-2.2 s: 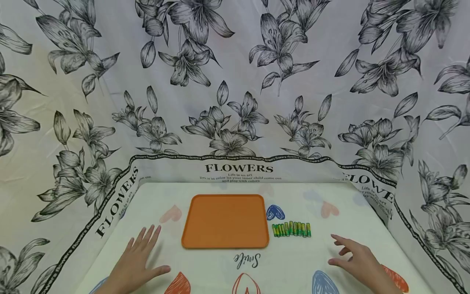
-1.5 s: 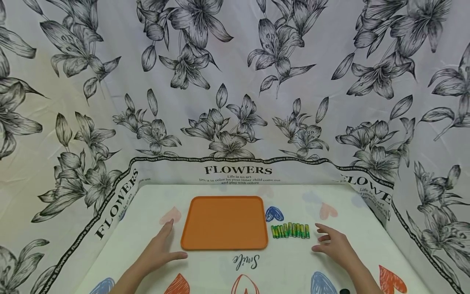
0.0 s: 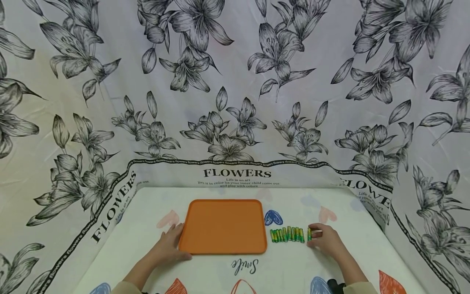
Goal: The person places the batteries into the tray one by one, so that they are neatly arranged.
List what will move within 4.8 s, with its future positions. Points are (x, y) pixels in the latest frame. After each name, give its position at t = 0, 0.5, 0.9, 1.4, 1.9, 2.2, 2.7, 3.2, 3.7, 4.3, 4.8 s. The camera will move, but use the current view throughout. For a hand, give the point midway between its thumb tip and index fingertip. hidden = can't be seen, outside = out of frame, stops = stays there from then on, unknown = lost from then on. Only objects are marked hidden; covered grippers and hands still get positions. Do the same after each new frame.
green and yellow battery: (309, 234) (300, 226) (289, 225) (272, 223) (260, 223) (250, 224) (232, 225) (217, 225) (210, 229) (209, 234) (212, 234)
right hand: (304, 237) (296, 229) (283, 228) (266, 226) (254, 225) (244, 226) (226, 227) (209, 227) (203, 233) (201, 238) (205, 232)

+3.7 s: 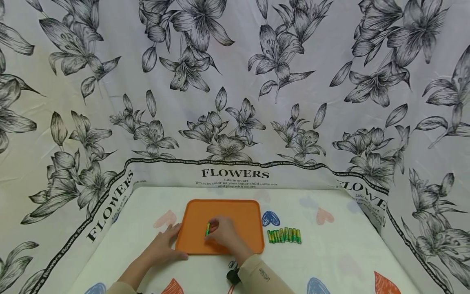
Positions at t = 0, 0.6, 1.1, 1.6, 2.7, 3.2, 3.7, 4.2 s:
right hand: (200, 233) (198, 238) (202, 232) (216, 225) (259, 226) (273, 230) (289, 231) (292, 235)

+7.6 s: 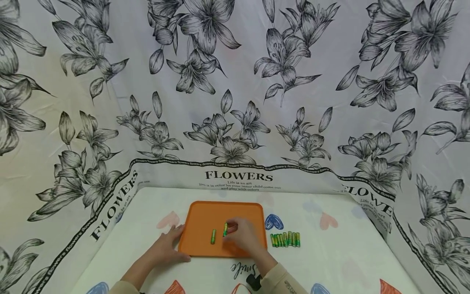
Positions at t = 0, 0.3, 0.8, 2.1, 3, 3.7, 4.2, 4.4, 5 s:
green and yellow battery: (225, 229) (220, 232) (218, 236) (223, 237) stops
green and yellow battery: (298, 239) (298, 239) (298, 239) (298, 239) (298, 239) (298, 239) (298, 239) (299, 238) (286, 233)
right hand: (218, 233) (213, 236) (210, 241) (244, 223) (278, 231) (292, 239) (293, 243) (294, 241) (282, 236)

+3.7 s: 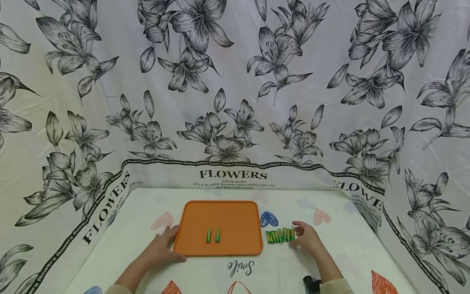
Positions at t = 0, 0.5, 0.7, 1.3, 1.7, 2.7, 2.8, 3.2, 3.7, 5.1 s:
green and yellow battery: (292, 234) (293, 235) (294, 235) (281, 229) (266, 229) (238, 223) (233, 226) (225, 230) (220, 234) (217, 235)
right hand: (287, 235) (287, 239) (288, 237) (276, 233) (260, 231) (231, 226) (227, 227) (218, 232) (213, 237) (226, 231)

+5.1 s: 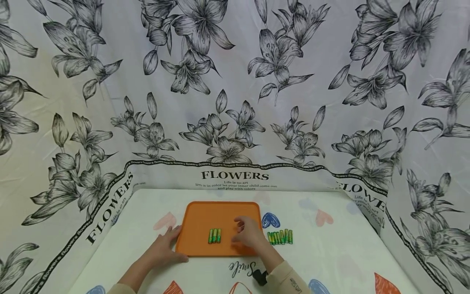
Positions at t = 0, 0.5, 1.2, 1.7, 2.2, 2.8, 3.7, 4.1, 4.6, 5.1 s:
green and yellow battery: (290, 236) (290, 236) (290, 236) (290, 236) (291, 235) (282, 228) (260, 226) (246, 228) (232, 231) (224, 235)
right hand: (227, 232) (249, 227) (280, 232) (285, 238) (287, 239) (278, 231) (254, 228) (240, 229) (225, 233) (216, 238)

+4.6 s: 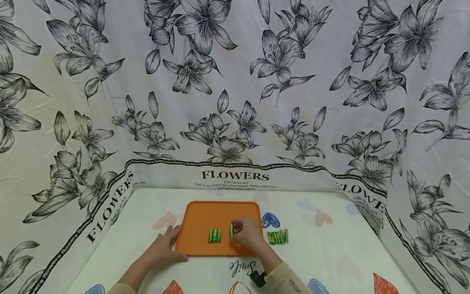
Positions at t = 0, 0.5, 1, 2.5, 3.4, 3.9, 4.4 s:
green and yellow battery: (232, 230) (224, 235) stops
right hand: (225, 233) (217, 237) (215, 238) (251, 230) (276, 235) (282, 239) (285, 233)

